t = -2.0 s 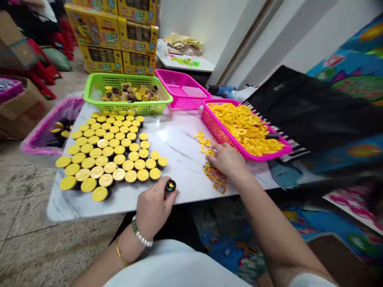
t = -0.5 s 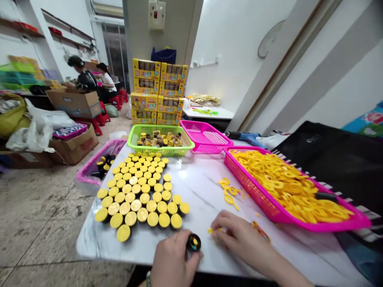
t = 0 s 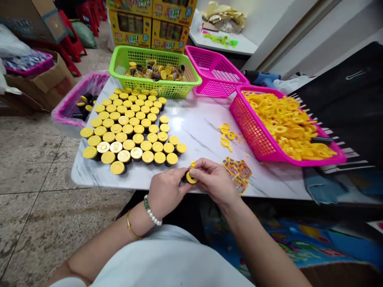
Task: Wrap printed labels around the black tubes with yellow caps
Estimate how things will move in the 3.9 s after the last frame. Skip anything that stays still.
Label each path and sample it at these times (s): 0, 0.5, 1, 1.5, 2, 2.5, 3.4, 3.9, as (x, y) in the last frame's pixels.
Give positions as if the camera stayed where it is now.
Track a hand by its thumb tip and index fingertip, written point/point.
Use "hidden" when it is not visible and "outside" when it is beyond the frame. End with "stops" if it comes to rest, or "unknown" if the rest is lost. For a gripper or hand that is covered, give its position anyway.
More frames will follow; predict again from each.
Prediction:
left hand: (190, 183)/(188, 176) (196, 186)/(191, 178) (193, 182)/(190, 168) (189, 180)/(188, 172) (192, 182)/(189, 173) (192, 180)/(189, 176) (187, 187)/(183, 162) (186, 184)/(190, 171)
right hand: (187, 171)/(192, 171) (185, 169)/(192, 169) (190, 172)/(192, 171) (190, 176)/(195, 173) (186, 172)/(194, 172) (185, 180)/(196, 173) (200, 177)/(196, 176) (199, 178)/(194, 171)

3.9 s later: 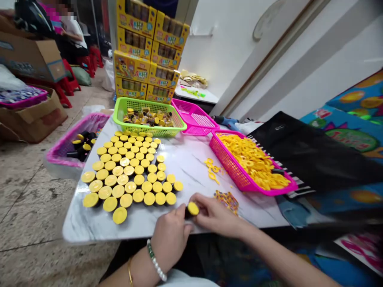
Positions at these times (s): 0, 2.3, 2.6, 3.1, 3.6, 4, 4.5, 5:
black tube with yellow cap: (191, 210) (187, 182) stops
printed label sleeve: hidden (191, 242) (153, 263) (153, 275) (163, 250) (150, 265) (147, 258) (147, 248)
left hand: (186, 223)/(187, 208) (184, 268)/(180, 251) (154, 272)/(151, 258) (146, 269)/(144, 268) (143, 272)/(141, 258) (149, 274)/(146, 272) (146, 260)/(144, 255) (138, 258)/(135, 249)
right hand: (198, 216)/(192, 208) (192, 249)/(185, 249) (161, 262)/(154, 268) (154, 277)/(153, 255) (167, 244)/(167, 255) (156, 263)/(160, 272) (152, 260)/(154, 267) (154, 243)/(154, 255)

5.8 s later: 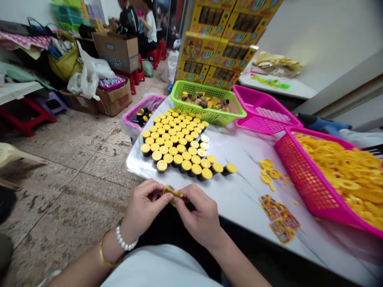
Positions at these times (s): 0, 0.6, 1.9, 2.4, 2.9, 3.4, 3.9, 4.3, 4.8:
black tube with yellow cap: (229, 169) (229, 169) (204, 198) (190, 207) (189, 206) (201, 211) (233, 96) hidden hidden
printed label sleeve: (172, 194) (172, 196) (189, 195) (183, 206) (187, 206) (199, 206) (234, 100) hidden hidden
printed label sleeve: hidden hidden hidden hidden hidden hidden hidden (286, 227) (252, 206)
left hand: (171, 193)/(170, 194) (172, 198)/(172, 200) (186, 189)/(182, 194) (195, 216)/(192, 201) (200, 213)/(195, 204) (197, 198)/(196, 208) (168, 195)/(171, 195) (154, 184)/(154, 176) (207, 206)/(205, 203)
right hand: (179, 194)/(177, 200) (178, 197)/(176, 202) (200, 201)/(210, 194) (195, 214)/(193, 200) (196, 211)/(197, 211) (199, 224)/(198, 203) (251, 82)/(249, 82) (289, 210)/(287, 210) (260, 209)/(258, 210)

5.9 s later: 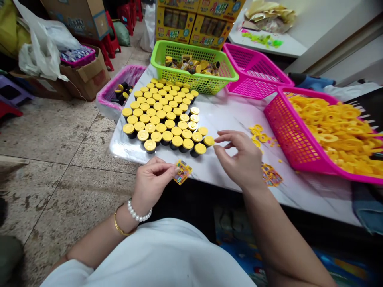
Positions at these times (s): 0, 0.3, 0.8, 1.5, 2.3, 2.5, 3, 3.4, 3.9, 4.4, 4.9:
printed label sleeve: (182, 172) (185, 176) (181, 179) (187, 165) (188, 164) (189, 165) (187, 173) (190, 182) (188, 176) stops
black tube with yellow cap: (208, 143) (208, 143) (208, 143) (216, 167) (207, 165) (206, 165) (204, 176) (198, 181) (195, 179) (189, 177) (189, 178)
left hand: (179, 169)/(179, 169) (183, 169)/(184, 173) (180, 176)/(177, 179) (187, 160)/(177, 165) (188, 159)/(179, 164) (189, 161)/(182, 165) (194, 186)/(188, 165) (198, 190)/(194, 178) (196, 188)/(191, 172) (198, 185)/(197, 174) (196, 182)/(194, 174)
right hand: (218, 147)/(216, 145) (190, 174)/(189, 174) (194, 172)/(192, 178) (225, 167)/(218, 154) (217, 163)/(213, 158) (207, 164)/(212, 160) (203, 184)/(211, 168) (206, 184)/(204, 175) (202, 182)/(201, 178) (196, 184)/(197, 178) (197, 181)/(197, 178)

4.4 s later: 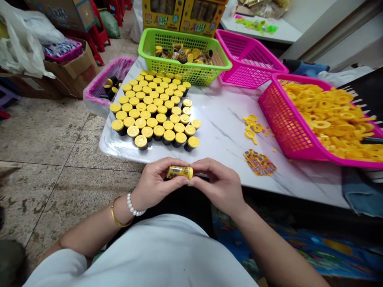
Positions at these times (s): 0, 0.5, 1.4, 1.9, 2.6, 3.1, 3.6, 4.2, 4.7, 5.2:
printed label sleeve: (178, 172) (180, 174) (223, 92) hidden hidden hidden hidden hidden hidden hidden
black tube with yellow cap: (181, 172) (182, 174) (224, 90) hidden hidden hidden hidden hidden hidden hidden
printed label sleeve: hidden hidden hidden hidden hidden (256, 158) (169, 185) (160, 185) (132, 181) (129, 166)
black tube with yellow cap: (141, 143) (141, 143) (141, 143) (141, 143) (141, 143) (141, 143) (141, 143) (141, 143) (141, 143) (143, 163)
left hand: (189, 180)/(189, 169) (188, 177)/(186, 169) (199, 168)/(198, 163) (150, 180)/(149, 179) (157, 178)/(160, 176) (184, 183)/(183, 178) (172, 183)/(166, 179) (153, 184)/(156, 188) (131, 177)/(130, 179) (125, 164)/(124, 167)
right hand: (187, 179)/(189, 173) (188, 176)/(189, 173) (223, 94)/(224, 85) (272, 150)/(271, 150) (275, 163)/(275, 166) (259, 164)/(256, 164) (173, 180)/(176, 187) (167, 181)/(167, 191) (144, 158)/(142, 149) (141, 165)/(146, 152)

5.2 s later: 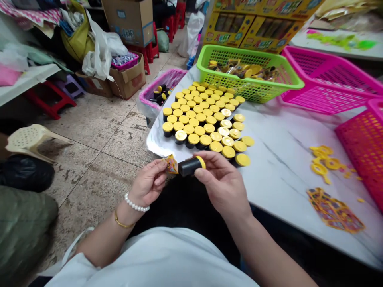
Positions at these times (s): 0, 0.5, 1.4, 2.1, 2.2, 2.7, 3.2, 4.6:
printed label sleeve: (171, 165) (180, 170) (182, 178) (186, 179) (187, 179) (180, 185) (181, 187) (185, 188)
black tube with yellow cap: (191, 166) (196, 171) (193, 183) (202, 183) (203, 183) (203, 186) (211, 193) (201, 196)
left hand: (170, 162)/(165, 165) (178, 166)/(174, 172) (181, 172)/(177, 178) (183, 175)/(181, 179) (181, 175)/(180, 175) (192, 185)/(188, 186) (194, 193)/(188, 167) (179, 183)/(177, 185)
right hand: (192, 167)/(196, 155) (190, 173)/(202, 167) (192, 190)/(200, 179) (196, 189)/(211, 181) (199, 189)/(214, 180) (202, 196)/(208, 182) (207, 184)/(203, 187) (190, 190)/(193, 200)

